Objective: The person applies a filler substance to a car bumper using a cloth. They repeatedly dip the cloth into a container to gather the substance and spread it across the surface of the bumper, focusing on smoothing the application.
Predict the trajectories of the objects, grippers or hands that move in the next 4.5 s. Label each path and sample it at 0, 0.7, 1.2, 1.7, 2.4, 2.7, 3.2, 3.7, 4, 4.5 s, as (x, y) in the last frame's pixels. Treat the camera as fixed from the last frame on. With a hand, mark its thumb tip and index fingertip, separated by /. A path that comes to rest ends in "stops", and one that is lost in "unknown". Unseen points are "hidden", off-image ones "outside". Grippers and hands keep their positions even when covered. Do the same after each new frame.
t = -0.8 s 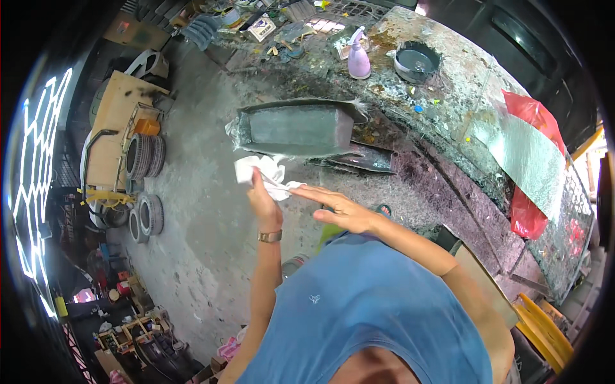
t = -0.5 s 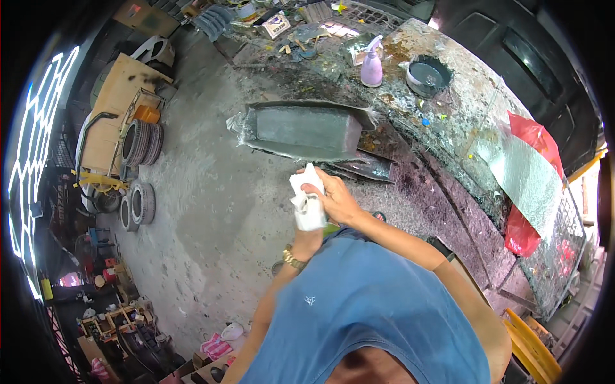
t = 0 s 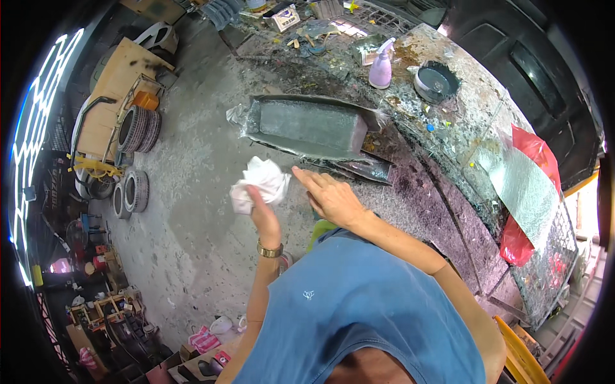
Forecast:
crumpled white cloth: (261, 183) (338, 204) (292, 180) (353, 242) (351, 191) (313, 160) (375, 129) (437, 221) (401, 297) (380, 252)
left hand: (271, 187)/(272, 172) (332, 211)/(329, 191) (294, 192)/(290, 178) (354, 243)/(369, 239) (349, 193)/(362, 186) (311, 161)/(311, 147) (368, 118)/(387, 118) (345, 223)/(363, 210) (282, 246)/(285, 243) (176, 247)/(189, 239)
right hand: (310, 198)/(300, 170) (329, 208)/(323, 210) (346, 180)/(329, 145) (384, 276)/(335, 226) (360, 245)/(346, 168) (452, 166)/(411, 121) (379, 196)/(393, 161) (444, 210)/(438, 220) (399, 286)/(400, 284) (380, 247)/(383, 243)

